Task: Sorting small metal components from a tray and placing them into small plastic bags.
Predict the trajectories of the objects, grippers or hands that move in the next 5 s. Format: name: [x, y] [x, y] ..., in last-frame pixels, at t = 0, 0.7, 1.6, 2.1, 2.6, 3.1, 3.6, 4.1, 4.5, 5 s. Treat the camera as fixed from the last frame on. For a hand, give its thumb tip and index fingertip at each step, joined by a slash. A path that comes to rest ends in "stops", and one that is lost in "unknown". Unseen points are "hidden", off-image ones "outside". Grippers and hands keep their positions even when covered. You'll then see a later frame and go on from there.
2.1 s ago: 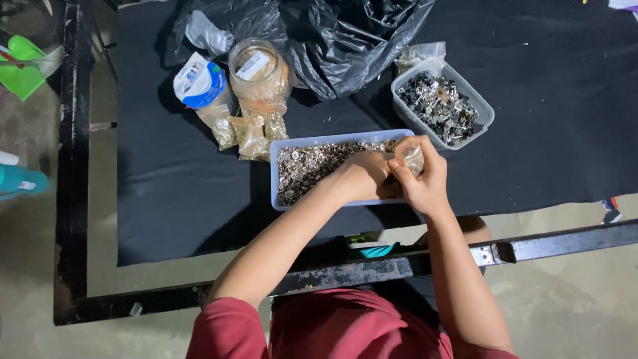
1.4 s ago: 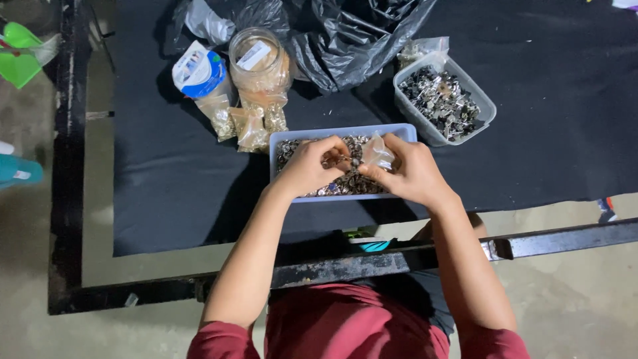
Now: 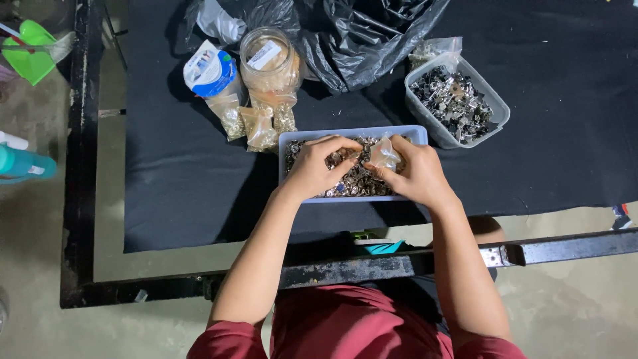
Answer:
small clear plastic bag: [384, 154] [396, 147] [384, 151] [384, 150] [382, 152] [368, 170] [376, 168] [374, 169] [394, 150] [385, 150]
left hand: [354, 158]/[362, 148] [341, 153]/[346, 146] [317, 160]/[317, 151] [318, 156]/[327, 153] [348, 165]/[354, 155] [324, 150]/[324, 140] [336, 169]/[338, 139] [329, 151]/[338, 135] [332, 155]/[342, 149] [346, 151]/[361, 140]
right hand: [369, 169]/[393, 162] [387, 157]/[394, 144] [377, 166]/[397, 162] [378, 166]/[397, 163] [378, 170]/[396, 162] [368, 182]/[375, 165] [365, 178]/[377, 164] [373, 180]/[379, 167] [391, 156]/[395, 155] [392, 151]/[388, 148]

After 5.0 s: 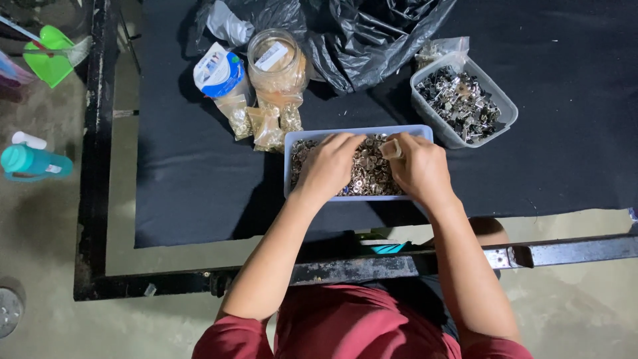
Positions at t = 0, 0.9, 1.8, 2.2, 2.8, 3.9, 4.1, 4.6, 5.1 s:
small clear plastic bag: [391, 150] [399, 160] [396, 163] [393, 164] [392, 167] [381, 170] [386, 164] [386, 162] [352, 146]
left hand: [352, 151]/[366, 140] [369, 155]/[378, 149] [372, 166]/[381, 159] [368, 165]/[379, 156] [370, 169]/[380, 160] [379, 165]/[384, 165] [372, 158]/[378, 147] [388, 189]/[383, 159] [357, 156]/[363, 149]
right hand: [398, 151]/[394, 148] [388, 154]/[386, 159] [385, 169]/[383, 165] [381, 166]/[380, 164] [377, 168]/[378, 167] [377, 181]/[378, 157] [373, 169]/[383, 160] [378, 177]/[398, 143] [369, 169]/[376, 149]

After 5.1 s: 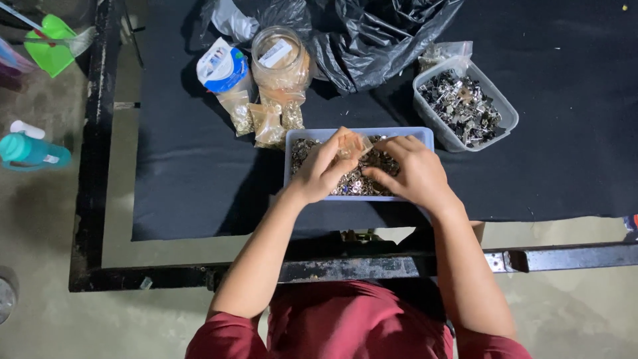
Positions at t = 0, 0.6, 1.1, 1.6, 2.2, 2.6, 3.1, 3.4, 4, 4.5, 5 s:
small clear plastic bag: [352, 147] [341, 140] [335, 158] [340, 171] [342, 170] [340, 171] [337, 165] [338, 161] [318, 144] [336, 159] [343, 167]
left hand: [357, 156]/[363, 150] [350, 150]/[347, 148] [352, 166]/[341, 154] [354, 171]/[354, 162] [356, 169]/[354, 157] [351, 169]/[351, 162] [349, 163]/[353, 155] [351, 164]/[347, 151] [340, 138]/[326, 145] [347, 161]/[342, 156] [352, 174]/[346, 160]
right hand: [369, 170]/[376, 150] [360, 171]/[357, 163] [358, 160]/[356, 154] [360, 160]/[354, 158] [355, 162]/[354, 156] [355, 164]/[358, 159] [357, 157]/[354, 159] [368, 150]/[369, 149] [354, 166]/[352, 157] [362, 160]/[357, 152] [352, 168]/[347, 164]

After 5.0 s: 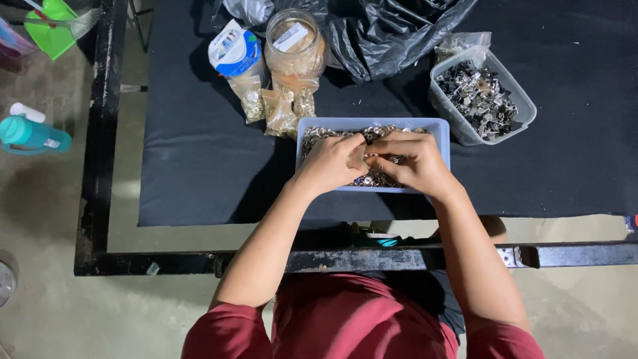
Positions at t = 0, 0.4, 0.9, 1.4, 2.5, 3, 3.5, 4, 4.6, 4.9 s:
small clear plastic bag: [357, 157] [338, 132] [336, 117] [352, 134] [359, 158] [360, 156] [358, 154] [359, 161] [355, 156] [361, 153]
left hand: [365, 164]/[360, 150] [358, 129]/[350, 131] [346, 124]/[341, 118] [363, 143]/[357, 133] [368, 162]/[369, 151] [364, 162]/[362, 154] [363, 156]/[364, 144] [367, 159]/[372, 150] [367, 160]/[369, 147] [368, 166]/[366, 141]
right hand: [368, 157]/[364, 152] [381, 155]/[378, 149] [366, 166]/[362, 156] [375, 154]/[375, 146] [373, 158]/[374, 152] [373, 158]/[373, 153] [379, 143]/[380, 134] [371, 154]/[371, 155] [376, 148]/[380, 140] [372, 159]/[374, 156]

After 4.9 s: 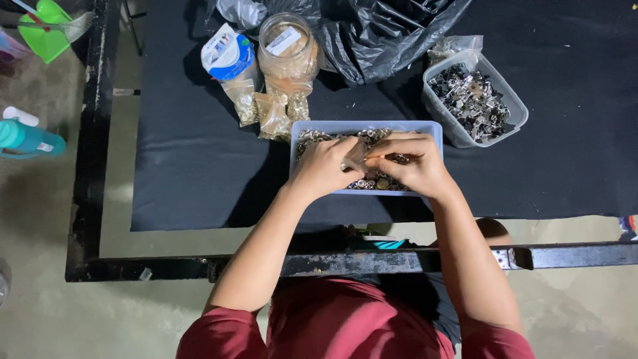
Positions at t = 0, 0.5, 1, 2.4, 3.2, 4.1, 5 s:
small clear plastic bag: [355, 157] [357, 153] [355, 146] [351, 134] stops
left hand: [361, 169]/[359, 145] [368, 170]/[365, 148] [366, 164]/[365, 137] [361, 146]/[351, 143] [355, 141]/[348, 138] stops
right hand: [365, 163]/[366, 159] [370, 154]/[368, 150] [368, 146]/[370, 146] [357, 166]/[368, 151] [374, 157]/[370, 143] [377, 148]/[370, 150] [369, 156]/[364, 145]

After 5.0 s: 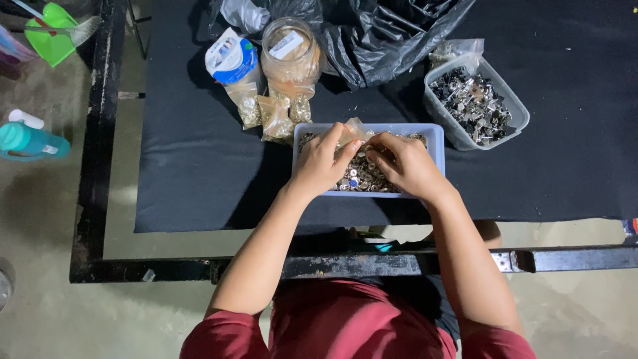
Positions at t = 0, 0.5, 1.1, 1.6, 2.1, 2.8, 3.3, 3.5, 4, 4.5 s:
small clear plastic bag: [353, 133] [355, 134] [352, 138] [351, 139] [351, 139] [350, 142] [352, 144] [347, 135] [355, 149] [353, 144]
left hand: [356, 144]/[349, 139] [358, 146]/[349, 142] [361, 150]/[351, 138] [363, 151]/[351, 140] [362, 149]/[353, 140] [364, 152]/[349, 137] [362, 152]/[356, 141] [359, 145]/[353, 135] [370, 157]/[361, 146] [366, 153]/[359, 141]
right hand: [371, 157]/[366, 147] [370, 155]/[372, 148] [368, 159]/[370, 148] [366, 173]/[367, 151] [371, 159]/[369, 142] [373, 149]/[368, 145] [372, 152]/[370, 143] [381, 144]/[387, 138] [376, 156]/[376, 149] [373, 157]/[370, 146]

